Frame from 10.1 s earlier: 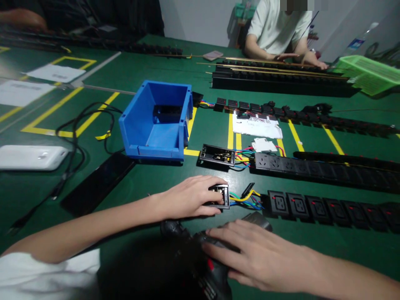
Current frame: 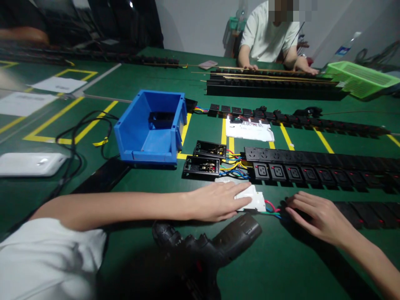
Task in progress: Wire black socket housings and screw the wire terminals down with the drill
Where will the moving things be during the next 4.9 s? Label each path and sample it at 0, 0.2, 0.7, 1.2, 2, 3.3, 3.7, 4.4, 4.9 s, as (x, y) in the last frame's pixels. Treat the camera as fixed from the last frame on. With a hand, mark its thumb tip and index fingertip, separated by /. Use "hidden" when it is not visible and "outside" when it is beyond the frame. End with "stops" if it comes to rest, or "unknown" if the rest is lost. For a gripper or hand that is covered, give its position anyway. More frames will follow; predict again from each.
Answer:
black strip of three-pin sockets: (353, 214) (343, 210) stops
white circuit breaker with wires: (249, 198) (248, 195) (248, 195) (248, 195) (248, 195) (257, 191) stops
black terminal housing: (162, 120) (162, 120) (162, 120) (163, 120) (183, 199) (204, 202) (202, 202) (202, 202) (196, 199)
left hand: (237, 210)/(248, 200) (215, 176)/(215, 172) (172, 124)/(173, 115) (176, 125)/(176, 117) (191, 206)/(205, 189) (221, 214)/(218, 200) (220, 212)/(219, 199) (221, 209)/(219, 194) (209, 208)/(213, 192)
right hand: (289, 211)/(287, 209) (285, 205)/(281, 201) (266, 195)/(262, 193) (266, 193)/(263, 192) (267, 197)/(265, 189) (254, 206)/(251, 200) (239, 221)/(246, 221) (244, 212)/(244, 207) (236, 207)/(232, 205)

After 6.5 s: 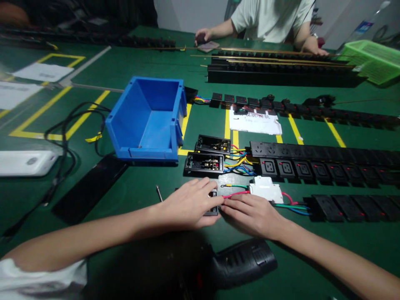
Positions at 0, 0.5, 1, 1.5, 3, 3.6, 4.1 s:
black terminal housing: (201, 204) (200, 203) (200, 204) (196, 205) (202, 206) (207, 208) (208, 208)
left hand: (219, 215)/(218, 204) (217, 210)/(219, 198) (217, 215)/(220, 202) (214, 216)/(221, 199) (205, 218)/(210, 197) (215, 221)/(226, 197) (214, 222)/(217, 215)
right hand: (233, 216)/(223, 209) (233, 217)/(223, 208) (235, 216)/(224, 209) (234, 214)/(225, 208) (236, 212)/(226, 204) (235, 219)/(230, 217) (234, 219)/(231, 215)

